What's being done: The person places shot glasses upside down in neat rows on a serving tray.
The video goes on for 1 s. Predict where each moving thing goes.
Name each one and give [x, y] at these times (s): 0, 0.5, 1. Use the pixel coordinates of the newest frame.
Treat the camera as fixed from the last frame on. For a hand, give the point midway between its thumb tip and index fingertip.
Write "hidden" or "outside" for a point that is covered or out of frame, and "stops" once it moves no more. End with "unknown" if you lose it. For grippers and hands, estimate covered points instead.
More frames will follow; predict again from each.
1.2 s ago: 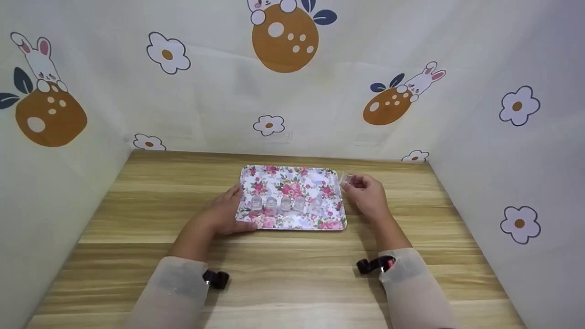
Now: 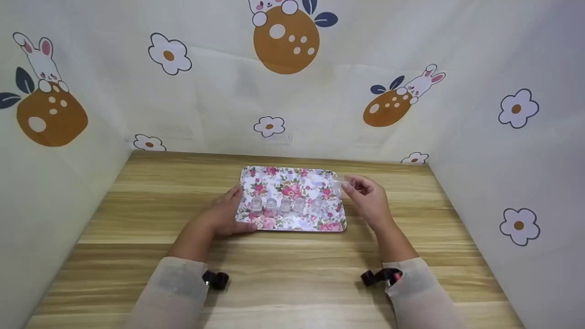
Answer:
clear shot glass: [338, 185] [332, 188] [331, 198]
right hand: [340, 184] [336, 189] [330, 199]

